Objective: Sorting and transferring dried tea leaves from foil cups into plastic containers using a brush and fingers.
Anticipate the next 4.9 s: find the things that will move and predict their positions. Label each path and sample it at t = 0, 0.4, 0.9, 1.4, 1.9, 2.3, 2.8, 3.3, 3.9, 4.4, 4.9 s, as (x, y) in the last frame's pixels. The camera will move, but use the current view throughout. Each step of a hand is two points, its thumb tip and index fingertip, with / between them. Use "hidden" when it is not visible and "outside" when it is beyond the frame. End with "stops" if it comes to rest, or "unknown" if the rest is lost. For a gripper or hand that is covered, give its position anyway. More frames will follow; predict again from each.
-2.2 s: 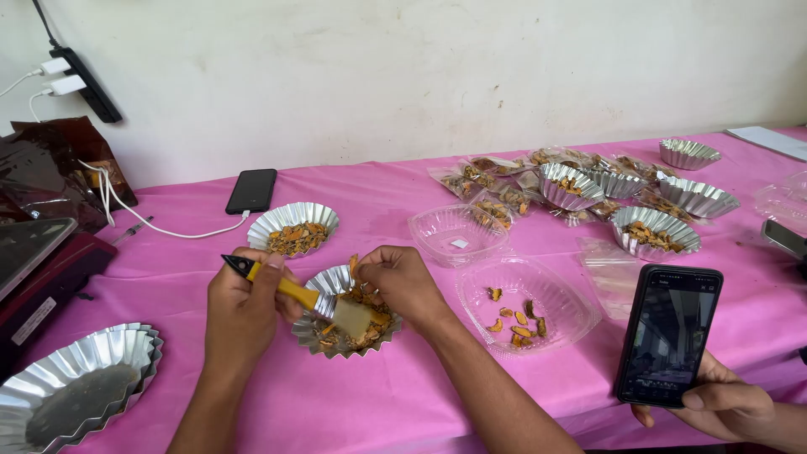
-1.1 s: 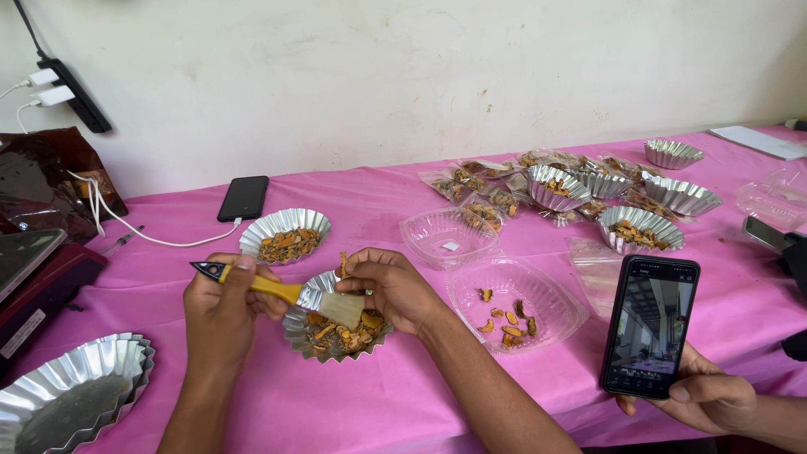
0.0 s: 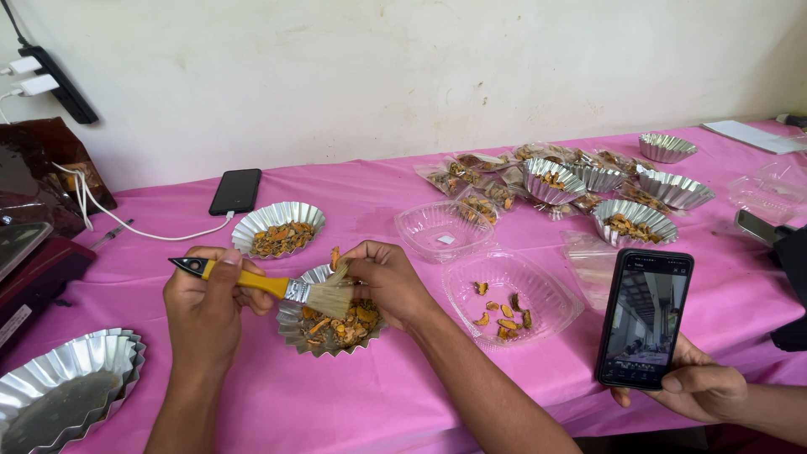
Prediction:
yellow-handled brush: (265, 284) (249, 263) (275, 280) (259, 278) (261, 278) (260, 274) (296, 278) (279, 258) (277, 249) (275, 246) (279, 258)
dried orange slice: (335, 257) (338, 262) (402, 250) hidden hidden hidden hidden hidden hidden hidden hidden
dried orange slice: hidden hidden hidden hidden hidden (355, 292) (370, 278) (367, 275) (365, 266) (368, 264) (373, 254)
left hand: (232, 253)/(245, 264) (210, 246)/(211, 251) (243, 255)/(249, 262) (242, 260)/(247, 265) (252, 265)/(252, 268) (244, 257)/(247, 263) (276, 253)/(284, 268) (253, 240)/(266, 246) (235, 230)/(264, 238) (238, 232)/(261, 239) (243, 241)/(262, 248)
right hand: (342, 266)/(343, 266) (337, 266)/(341, 264) (397, 263)/(390, 254) (408, 297)/(400, 290) (371, 316)/(372, 322) (359, 298)/(356, 292) (373, 278)/(366, 275) (376, 269)/(372, 271) (373, 266)/(370, 263) (376, 264)/(374, 262) (378, 260)/(375, 265)

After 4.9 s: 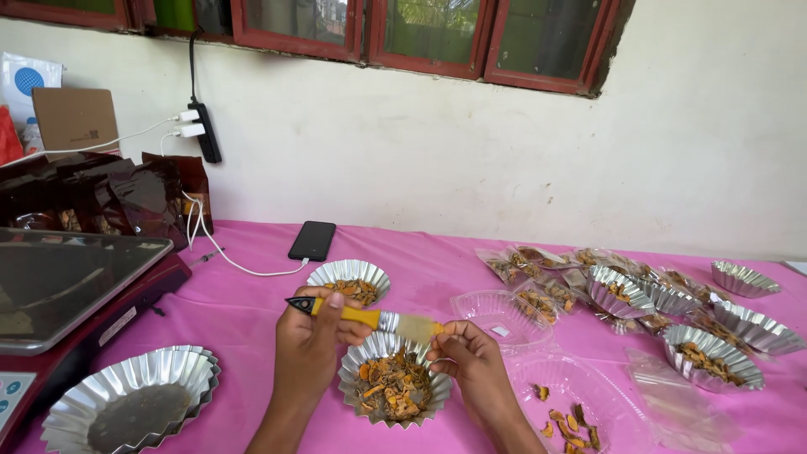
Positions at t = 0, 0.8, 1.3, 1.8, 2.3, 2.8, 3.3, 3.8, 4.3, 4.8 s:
yellow-handled brush: (362, 317) (363, 323) (326, 310) (322, 309) (351, 323) (356, 322) (362, 330) (350, 321) (332, 316) (327, 316)
dried orange slice: (438, 329) (579, 384) hidden hidden hidden hidden hidden hidden hidden hidden
left hand: (337, 295)/(348, 304) (353, 300)/(358, 312) (307, 286)/(312, 296) (301, 287)/(307, 297) (345, 301)/(353, 312) (331, 294)/(350, 314) (335, 298)/(351, 316) (323, 293)/(337, 304) (313, 293)/(319, 303) (307, 293)/(315, 303)
right hand: (441, 337)/(438, 340) (573, 381)/(577, 391) (406, 363)/(415, 375) (375, 356)/(374, 366) (439, 337)/(433, 341) (437, 341)/(425, 346) (435, 340)/(420, 343) (522, 363)/(525, 376) (382, 366)/(399, 373) (400, 353)/(394, 353)

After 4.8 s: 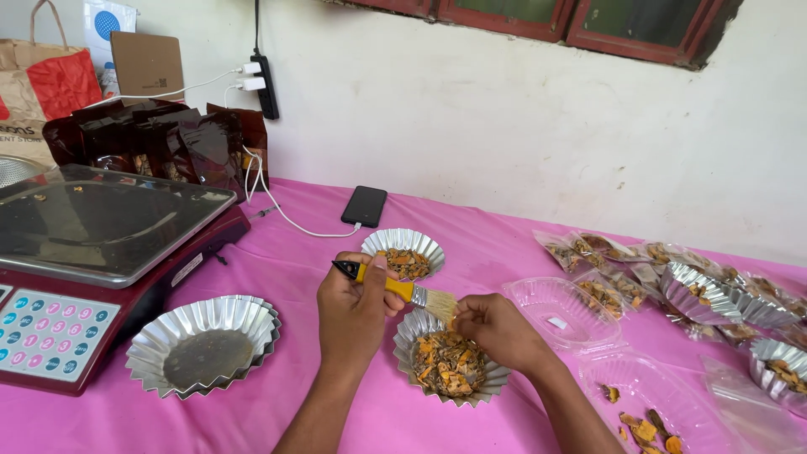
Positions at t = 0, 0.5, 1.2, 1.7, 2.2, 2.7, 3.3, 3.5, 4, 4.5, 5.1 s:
yellow-handled brush: (396, 286) (424, 298) (415, 287) (412, 277) (416, 303) (389, 287) (420, 301) (421, 310) (423, 308) (420, 301) (393, 283)
dried orange slice: (456, 313) (474, 320) (474, 316) (484, 311) hidden hidden hidden hidden hidden hidden hidden
dried orange slice: hidden hidden hidden hidden hidden hidden (469, 319) (470, 320) (490, 316) hidden hidden
left hand: (378, 260)/(384, 271) (411, 275)/(416, 285) (396, 265)/(405, 272) (384, 256)/(398, 264) (400, 269)/(404, 284) (372, 261)/(375, 271) (408, 279)/(411, 284) (407, 285)/(412, 288) (407, 272)/(413, 282) (408, 265)/(411, 283) (385, 258)/(388, 268)
right hand: (455, 331)/(448, 330) (476, 323)/(468, 321) (477, 318)/(472, 318) (486, 315)/(481, 312) (626, 389)/(650, 391) (424, 348)/(420, 349) (477, 320)/(470, 319) (472, 320)/(468, 318) (493, 318)/(490, 318) (593, 359)/(580, 344) (423, 345)/(426, 347)

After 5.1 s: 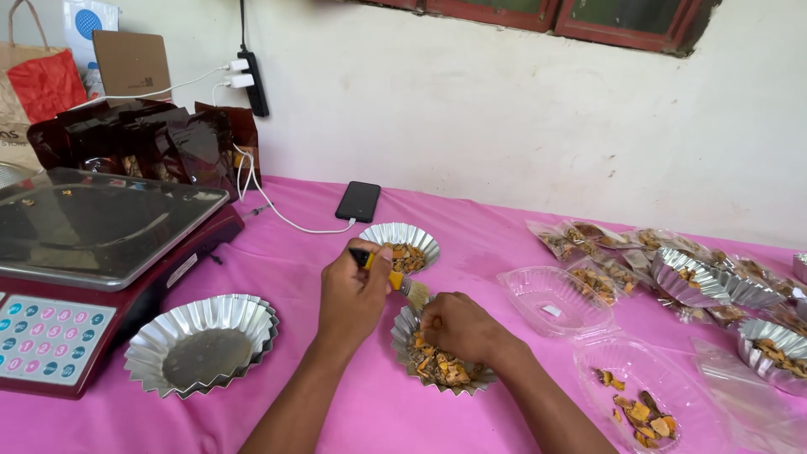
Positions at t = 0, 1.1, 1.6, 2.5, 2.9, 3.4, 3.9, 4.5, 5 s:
yellow-handled brush: (393, 276) (446, 328) (438, 308) (435, 260) (410, 253) (419, 250) (434, 255) (424, 254) (424, 250)
dried orange slice: hidden (488, 317) (504, 328) hidden hidden hidden hidden hidden hidden
left hand: (385, 252)/(388, 262) (427, 303)/(434, 313) (412, 284)/(427, 290) (438, 206)/(440, 239) (396, 205)/(405, 230) (393, 211)/(409, 237) (420, 224)/(429, 244) (400, 220)/(420, 248) (412, 212)/(416, 238)
right hand: (424, 336)/(428, 338) (493, 329)/(484, 312) (505, 333)/(508, 319) (510, 330)/(505, 332) (457, 324)/(457, 325) (471, 302)/(469, 304) (482, 293)/(478, 296) (483, 284)/(477, 285) (558, 345)/(561, 355)

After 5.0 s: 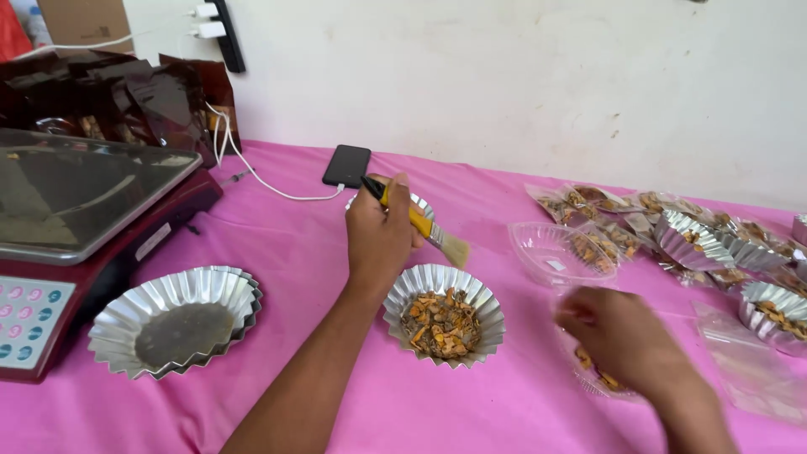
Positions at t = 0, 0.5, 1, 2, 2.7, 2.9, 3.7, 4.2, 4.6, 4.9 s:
yellow-handled brush: (417, 219) (405, 222) (431, 241) (426, 227) (421, 230) (424, 228) (427, 210) (418, 212) (416, 210) (412, 215)
left hand: (403, 177)/(408, 206) (393, 183)/(394, 203) (421, 190)/(426, 217) (420, 186)/(420, 208) (414, 187)/(411, 209) (417, 183)/(417, 207) (404, 171)/(417, 194) (398, 171)/(405, 189) (405, 170)/(406, 190) (407, 179)/(400, 201)
right hand: (562, 318)/(564, 328) (428, 305)/(438, 307) (486, 258)/(478, 259) (507, 305)/(495, 304) (459, 295)/(459, 290) (465, 283)/(458, 283) (478, 264)/(476, 264) (487, 267)/(483, 255) (566, 315)/(571, 315) (436, 294)/(442, 303)

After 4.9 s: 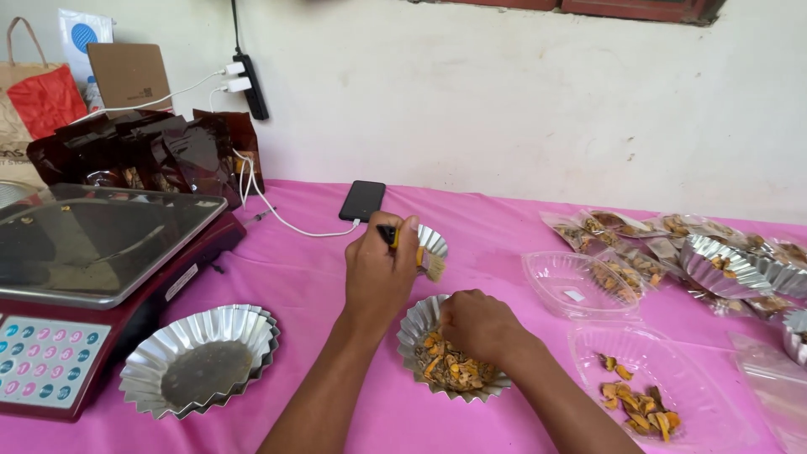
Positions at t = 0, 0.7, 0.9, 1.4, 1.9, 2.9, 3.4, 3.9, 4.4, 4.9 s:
yellow-handled brush: (416, 253) (410, 248) (411, 248) (443, 270) (455, 277) (437, 254) (443, 263) (434, 273) (421, 263) (434, 272)
dried orange slice: hidden hidden (459, 321) (481, 299) (483, 295) (493, 284) (502, 283) hidden hidden hidden
left hand: (411, 219)/(405, 240) (420, 222)/(409, 244) (428, 224)/(415, 245) (440, 232)/(434, 258) (453, 238)/(452, 261) (422, 219)/(430, 242) (429, 225)/(434, 250) (435, 236)/(424, 256) (429, 233)/(422, 260) (425, 228)/(418, 250)
right hand: (446, 329)/(453, 338) (450, 324)/(446, 321) (470, 317)/(461, 313) (482, 298)/(482, 288) (486, 298)/(483, 286) (497, 288)/(493, 285) (502, 286)/(499, 287) (588, 359)/(584, 322) (453, 345)/(451, 348) (483, 306)/(478, 308)

